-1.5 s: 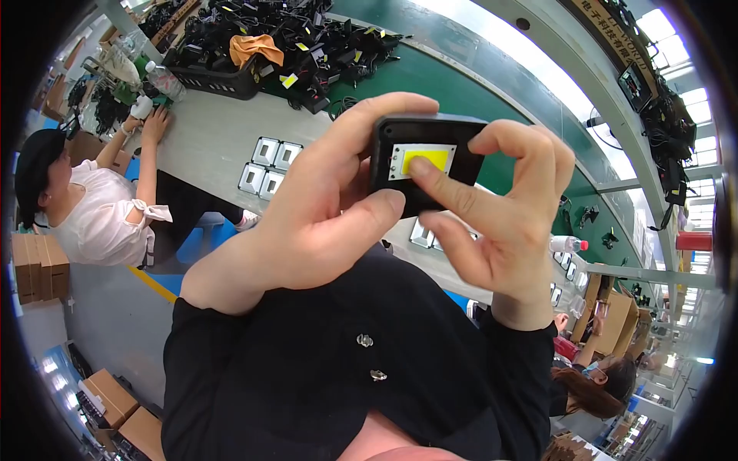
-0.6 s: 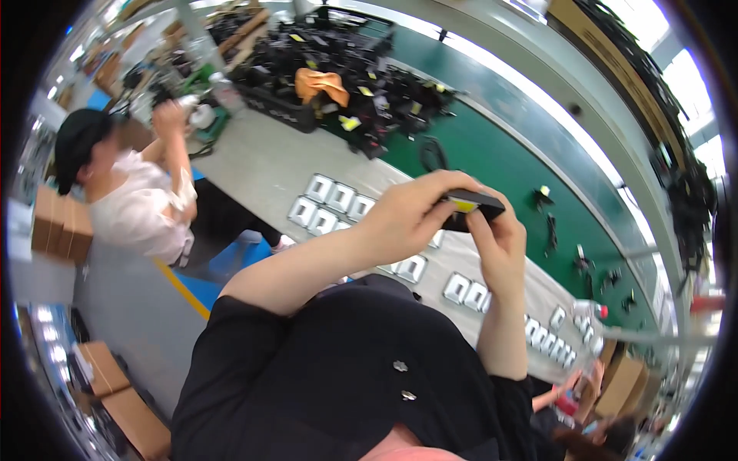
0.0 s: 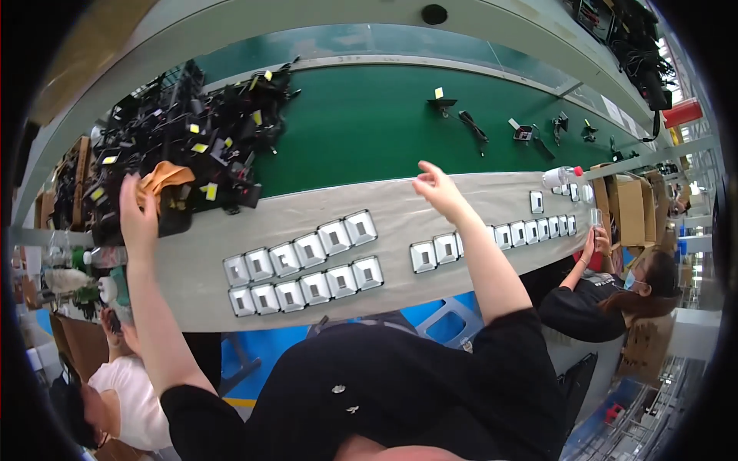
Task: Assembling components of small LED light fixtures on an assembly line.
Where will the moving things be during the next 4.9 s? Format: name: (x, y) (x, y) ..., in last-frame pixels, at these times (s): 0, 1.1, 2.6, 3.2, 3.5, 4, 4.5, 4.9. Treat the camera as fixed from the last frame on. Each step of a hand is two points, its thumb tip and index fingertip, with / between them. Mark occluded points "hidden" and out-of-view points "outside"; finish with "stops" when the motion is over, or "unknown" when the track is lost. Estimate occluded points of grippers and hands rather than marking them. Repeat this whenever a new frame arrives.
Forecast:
black LED light housing with cord: (443, 103) (350, 167) (353, 199) (363, 231) (364, 243) (348, 258) (345, 251) (398, 212)
left hand: (146, 192)/(136, 174) (310, 217)/(326, 162) (327, 331)/(293, 298) (294, 417)/(316, 349) (305, 459)/(285, 334) (323, 458)/(283, 401) (337, 369)/(311, 335) (361, 315)/(352, 293)
right hand: (414, 183)/(422, 162) (367, 249)/(362, 239) (426, 359)/(425, 370) (363, 385)/(348, 410) (361, 401)/(346, 429) (364, 437)/(333, 439) (432, 328)/(396, 258) (383, 285)/(376, 261)

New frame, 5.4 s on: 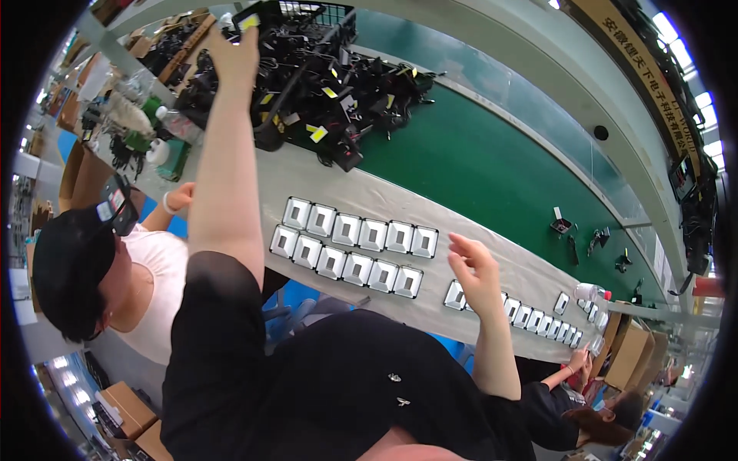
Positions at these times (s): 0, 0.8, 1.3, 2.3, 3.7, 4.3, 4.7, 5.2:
black LED light housing with cord: hidden (370, 142) (458, 153) (499, 300) (505, 308) (499, 349) (505, 345) (495, 334)
left hand: (252, 25)/(228, 21) (366, 204)/(370, 198) (428, 152)/(465, 183) (506, 300)/(515, 240) (493, 301)/(518, 256) (463, 379)/(519, 311) (465, 375)/(522, 308) (489, 368)/(505, 265)
right hand: (453, 255)/(451, 235) (419, 161)/(425, 163) (504, 212)/(505, 206) (522, 309)/(538, 273) (519, 337)/(528, 342) (496, 350)/(498, 361) (500, 352)/(501, 358) (552, 326)/(557, 333)

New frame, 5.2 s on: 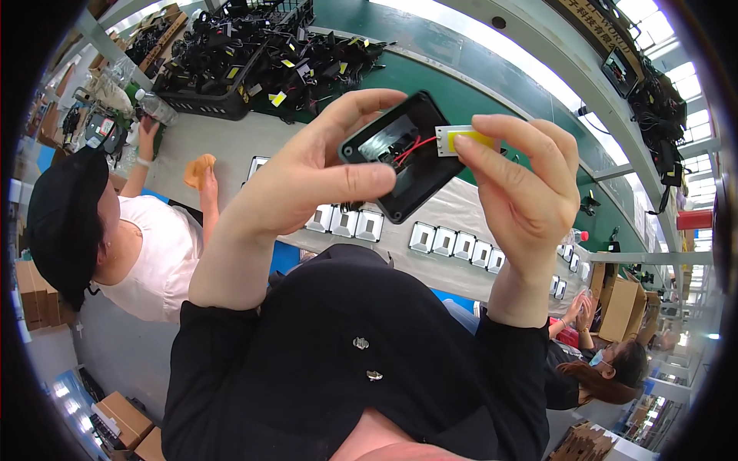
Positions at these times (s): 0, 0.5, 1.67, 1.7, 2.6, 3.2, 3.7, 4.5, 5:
black LED light housing with cord: (404, 156) (399, 130) (397, 180) (397, 183) (403, 162) (426, 115) (210, 24) hidden hidden
black LED light housing with cord: (472, 138) (472, 138) (472, 138) (472, 138) (472, 138) (472, 138) (472, 138) (427, 100) (420, 152)
left hand: (395, 169)/(399, 101) (371, 117)/(401, 79) (347, 149)/(377, 107) (353, 162)/(381, 110) (395, 164)/(409, 109) (402, 107)/(415, 79) (243, 16)/(192, 17) (374, 92)/(381, 88) (373, 90)/(420, 97)
right hand: (475, 159)/(465, 138) (441, 153)/(431, 125) (417, 199)/(401, 182) (420, 200)/(403, 182) (406, 167)/(402, 146) (423, 119)/(421, 95) (426, 209)/(432, 185) (436, 126)/(431, 120) (423, 149)/(414, 104)

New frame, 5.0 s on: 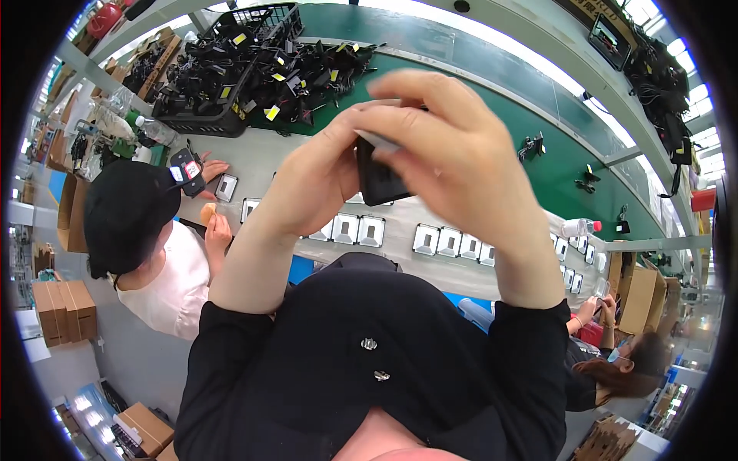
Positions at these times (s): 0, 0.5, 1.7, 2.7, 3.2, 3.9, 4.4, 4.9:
black LED light housing with cord: (386, 161) (389, 156) (387, 151) (377, 140) (370, 143) (401, 151) (392, 138) (216, 22)
left hand: (349, 108)/(397, 107) (375, 156)/(385, 102) (389, 151)/(379, 110) (353, 175)/(357, 83) (367, 169)/(365, 96) (390, 144)/(393, 112) (305, 150)/(328, 106) (239, 191)/(239, 175)
right hand: (397, 157)/(377, 119) (457, 163)/(454, 142) (416, 215)/(427, 171) (369, 169)/(370, 117) (374, 151)/(371, 129) (403, 154)/(406, 140) (396, 122)/(379, 121) (230, 28)/(233, 39)

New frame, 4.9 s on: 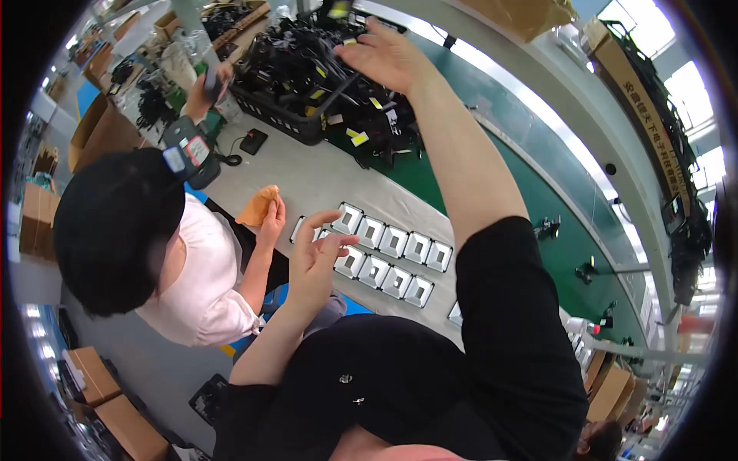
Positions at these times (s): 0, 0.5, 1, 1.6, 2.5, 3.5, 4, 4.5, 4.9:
black LED light housing with cord: (338, 10) (356, 45) stops
black LED light housing with cord: hidden (382, 137) (468, 162) (537, 238) (538, 266) (541, 272) (533, 278) (530, 281) (525, 268)
left hand: (336, 236)/(336, 215) (345, 249)/(350, 241) (429, 174)/(432, 160) (555, 283)/(568, 241) (556, 290)/(569, 261) (532, 325)/(570, 249) (539, 331)/(573, 258) (550, 306)/(578, 274) (543, 293)/(565, 262)
right hand: (370, 32)/(357, 42) (394, 129)/(398, 127) (501, 174)/(497, 169) (529, 314)/(554, 303) (565, 330)/(578, 321) (558, 317)/(572, 297) (555, 331)/(566, 309) (565, 312)/(576, 272) (551, 289)/(554, 274)

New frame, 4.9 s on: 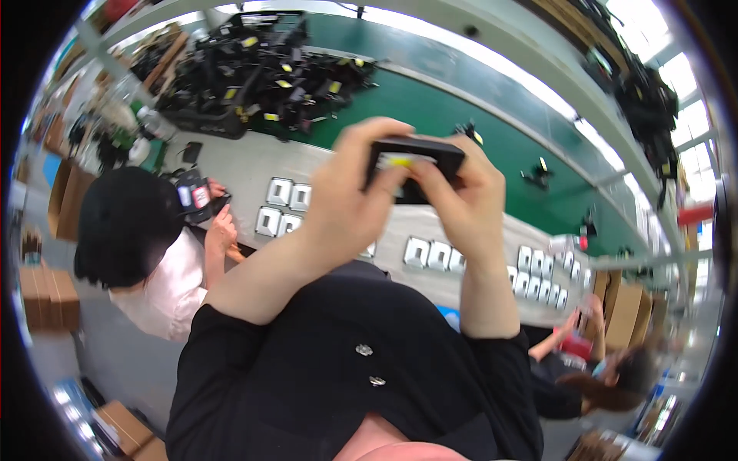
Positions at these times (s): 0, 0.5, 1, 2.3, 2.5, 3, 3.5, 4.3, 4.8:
black LED light housing with cord: (413, 168) (283, 51) (255, 41) stops
black LED light housing with cord: hidden hidden (333, 110) (386, 176) (387, 166) (409, 165) (415, 167) (434, 184) (436, 185)
left hand: (401, 171)/(401, 126) (301, 223)/(300, 194) (271, 235)/(274, 222) (366, 139)/(387, 108) (387, 150)/(395, 118) (418, 176)/(415, 123) (411, 156)/(419, 122) (401, 217)/(433, 132) (421, 187)/(436, 136)
right hand: (418, 168)/(420, 153) (284, 41)/(277, 54) (339, 107)/(330, 96) (454, 160)/(448, 145) (460, 179)/(456, 153) (485, 197)/(472, 171) (469, 208)/(463, 173) (450, 224)/(438, 188) (454, 198)/(459, 153)

